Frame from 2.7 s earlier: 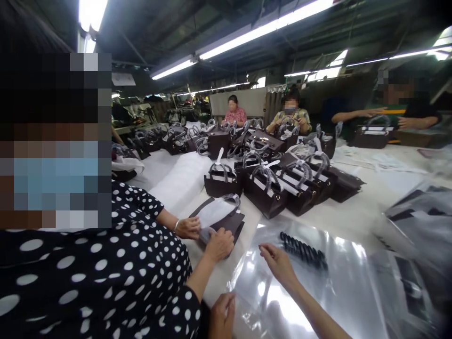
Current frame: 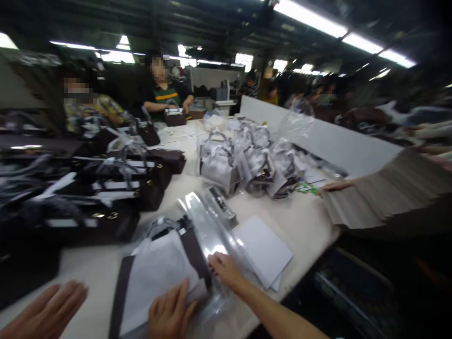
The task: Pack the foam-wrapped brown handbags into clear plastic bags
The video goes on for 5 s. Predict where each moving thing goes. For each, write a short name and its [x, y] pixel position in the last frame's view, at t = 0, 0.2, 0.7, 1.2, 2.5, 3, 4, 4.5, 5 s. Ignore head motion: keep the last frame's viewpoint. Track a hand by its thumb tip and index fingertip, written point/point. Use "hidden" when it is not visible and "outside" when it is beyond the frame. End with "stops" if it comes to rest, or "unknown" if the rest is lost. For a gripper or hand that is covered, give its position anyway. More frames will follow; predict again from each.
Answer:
foam-wrapped brown handbag: hidden [158, 285] [158, 283] [163, 286] [172, 288] [167, 290] [175, 282] [181, 285] [177, 286]
right hand: [207, 262]/[210, 274] [210, 270]/[206, 262] [192, 301]/[179, 291] [202, 296]/[190, 285] [177, 239]/[173, 246] [184, 240]/[178, 245] [213, 286]/[214, 287] [217, 278]/[215, 282] unknown

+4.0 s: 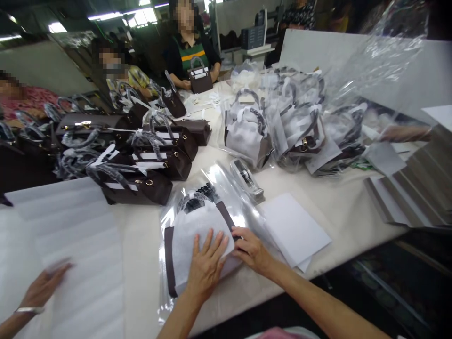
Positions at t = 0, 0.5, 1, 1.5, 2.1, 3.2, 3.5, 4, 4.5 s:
left hand: [221, 257]/[228, 241] [226, 265]/[234, 250] unknown

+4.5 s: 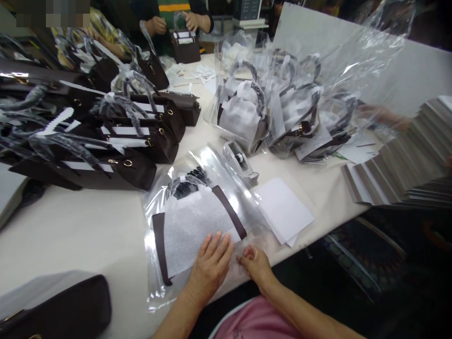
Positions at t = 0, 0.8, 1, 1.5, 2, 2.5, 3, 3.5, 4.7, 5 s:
foam-wrapped brown handbag: [196, 231] [194, 230] [189, 239] [189, 242] [188, 240] [193, 241] [193, 236] [197, 233] [198, 220] [203, 219]
left hand: [227, 258]/[235, 246] [226, 263]/[232, 252] [197, 295]/[197, 285] [168, 293]/[159, 286] [169, 276]/[170, 277] [173, 267]/[171, 272] [166, 267]/[170, 267] [169, 277]/[168, 268] [189, 261]/[183, 247] [190, 261]/[183, 246]
right hand: [239, 256]/[248, 257] [192, 249]/[180, 245] [184, 273]/[176, 249] [184, 263]/[169, 257] [186, 259]/[170, 245] [193, 271]/[167, 269] [195, 267]/[170, 271] [193, 276]/[174, 275] [218, 243]/[210, 236] [255, 172]/[254, 170]

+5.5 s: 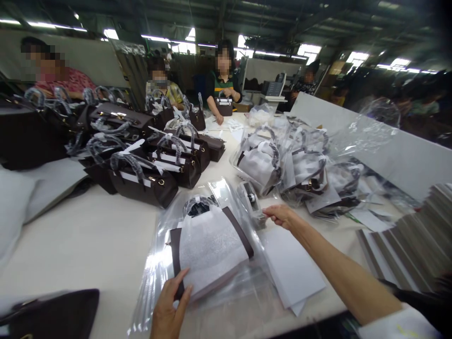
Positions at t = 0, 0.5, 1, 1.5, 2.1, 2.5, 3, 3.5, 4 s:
foam-wrapped brown handbag: [210, 248] [209, 249] [206, 250] [205, 247] [208, 248] [211, 249] [211, 247] [208, 257] [211, 262]
left hand: [190, 288]/[187, 271] [189, 288]/[182, 269] [186, 292]/[175, 272] [185, 295]/[192, 281] [187, 297]/[197, 284] [187, 295]/[199, 282] [186, 296]/[199, 282] [182, 305]/[197, 291] [184, 317]/[197, 306]
right hand: [262, 209]/[262, 213] [266, 222]/[268, 229] [216, 279]/[221, 289] [196, 287]/[200, 301] [201, 299]/[209, 303] [215, 298]/[222, 307] [201, 315]/[188, 312] [196, 253]/[197, 227] [180, 240]/[175, 238]

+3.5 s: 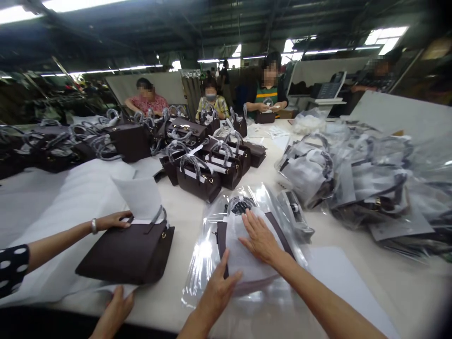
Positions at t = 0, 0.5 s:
left hand: [228, 281]/[242, 273] [230, 291]/[243, 285]
right hand: [243, 241]/[243, 220] [228, 228]/[224, 226]

